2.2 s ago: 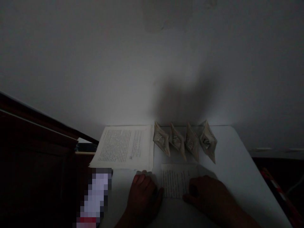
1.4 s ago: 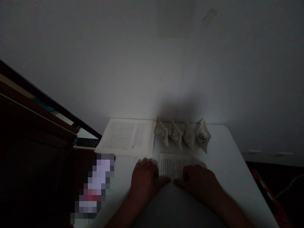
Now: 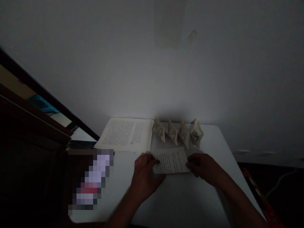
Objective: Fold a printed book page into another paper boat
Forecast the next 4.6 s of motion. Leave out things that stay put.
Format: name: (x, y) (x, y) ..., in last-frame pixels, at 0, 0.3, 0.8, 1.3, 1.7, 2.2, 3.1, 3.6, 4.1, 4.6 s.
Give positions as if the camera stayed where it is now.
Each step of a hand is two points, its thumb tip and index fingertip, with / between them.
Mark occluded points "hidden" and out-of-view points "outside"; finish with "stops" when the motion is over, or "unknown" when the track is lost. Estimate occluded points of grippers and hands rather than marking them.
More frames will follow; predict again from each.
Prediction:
folded printed book page: (171, 161) (171, 161) (167, 164) (167, 178) (164, 173) (164, 178) (164, 170) (166, 171) (170, 167) (170, 167)
left hand: (161, 175)/(160, 162) (161, 171)/(155, 154) (150, 170)/(159, 168) (157, 178)/(159, 173) (153, 169)/(151, 175) (156, 169)/(157, 170) (149, 173)/(155, 167) (153, 172)/(154, 174) (153, 169)/(154, 171) (154, 167)/(155, 169)
right hand: (187, 162)/(188, 164) (189, 164)/(191, 167) (185, 163)/(186, 166) (182, 164)/(178, 164) (179, 170)/(175, 156) (166, 194)/(166, 193) (169, 183)/(168, 184) (170, 181)/(170, 182) (173, 176)/(174, 180) (175, 170)/(175, 175)

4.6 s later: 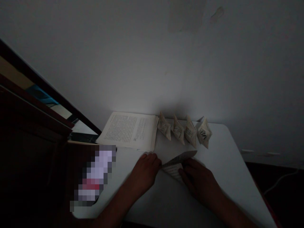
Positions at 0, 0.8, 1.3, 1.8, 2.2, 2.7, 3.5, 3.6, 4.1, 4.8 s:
folded printed book page: (177, 167) (179, 166) (181, 165) stops
left hand: (159, 166)/(160, 168) (163, 165)/(163, 166) (171, 180)/(176, 173) (172, 181)/(177, 166) (173, 183)/(173, 167) (173, 183)/(173, 166) (178, 189)/(181, 169) (179, 189)/(181, 168) (169, 183)/(170, 164) (170, 181)/(170, 164)
right hand: (182, 171)/(182, 175) (184, 169)/(183, 174) (183, 166)/(185, 175) (186, 166)/(188, 172) stops

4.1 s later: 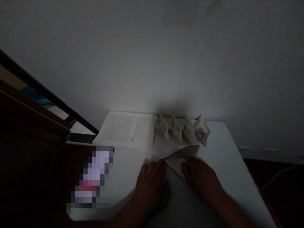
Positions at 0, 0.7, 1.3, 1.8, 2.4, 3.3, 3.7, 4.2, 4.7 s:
left hand: (166, 182)/(167, 164) (167, 181)/(168, 164) (166, 179)/(168, 165) (166, 181)/(171, 168) (166, 181)/(172, 169) (168, 184)/(176, 171) stops
right hand: (185, 165)/(186, 170) (185, 165)/(186, 171) (185, 164)/(186, 171) (185, 164)/(186, 171) (185, 164)/(185, 170) (179, 168)/(187, 173) (183, 174)/(192, 178) (196, 187)/(203, 189) (191, 167)/(185, 166)

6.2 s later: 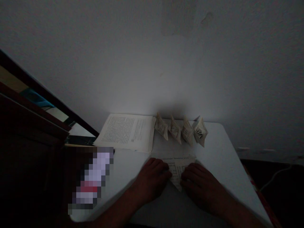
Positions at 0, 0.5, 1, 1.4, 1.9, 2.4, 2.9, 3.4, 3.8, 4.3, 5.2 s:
left hand: (168, 177)/(170, 176) (167, 180)/(172, 177) (174, 188)/(176, 177) (176, 189)/(175, 175) (175, 187)/(174, 175) (174, 187)/(173, 176) (175, 187)/(173, 177) (176, 186)/(171, 178) (176, 174)/(171, 170) (177, 167)/(171, 165) (177, 165)/(175, 152)
right hand: (185, 183)/(182, 186) (185, 184)/(184, 188) (185, 187)/(177, 180) (184, 184)/(175, 173) (182, 184)/(177, 172) (181, 186)/(178, 184) (179, 170)/(178, 173) (178, 162)/(179, 164) (177, 162)/(178, 163) (181, 186)/(182, 174) (182, 182)/(179, 172)

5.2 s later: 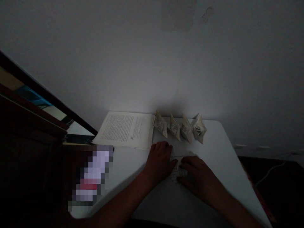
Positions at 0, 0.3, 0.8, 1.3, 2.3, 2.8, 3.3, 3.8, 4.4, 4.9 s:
left hand: (176, 162)/(174, 149) (176, 162)/(175, 149) (177, 159)/(175, 157) (177, 157)/(175, 159) (179, 163)/(177, 166) (181, 164)/(178, 166) (181, 165)/(179, 167) (181, 166)/(179, 167) (176, 176)/(180, 165) (179, 184)/(184, 167)
right hand: (181, 178)/(179, 168) (182, 178)/(180, 169) (183, 178)/(180, 170) (190, 162)/(183, 150) (191, 165)/(184, 163) (193, 167)/(184, 163) (193, 168)/(184, 163) (192, 170)/(184, 164) (193, 175)/(184, 165) (193, 176)/(184, 166)

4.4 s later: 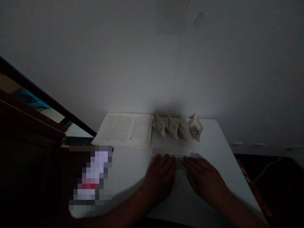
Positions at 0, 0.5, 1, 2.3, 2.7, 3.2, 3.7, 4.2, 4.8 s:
folded printed book page: (178, 165) (176, 163) (176, 164) (172, 165) stops
left hand: (173, 174)/(178, 163) (176, 181)/(181, 165) (172, 179)/(177, 163) (153, 176)/(157, 164) (153, 176)/(157, 164) (153, 176)/(156, 163) (159, 175)/(160, 161) (173, 182)/(174, 167) (171, 180)/(171, 164)
right hand: (190, 172)/(181, 163) (190, 173)/(181, 164) (191, 172)/(182, 163) (191, 173)/(181, 163) (191, 173)/(181, 163) (191, 173)/(181, 163) (189, 172)/(181, 164) (177, 164)/(177, 168) (174, 157)/(179, 161)

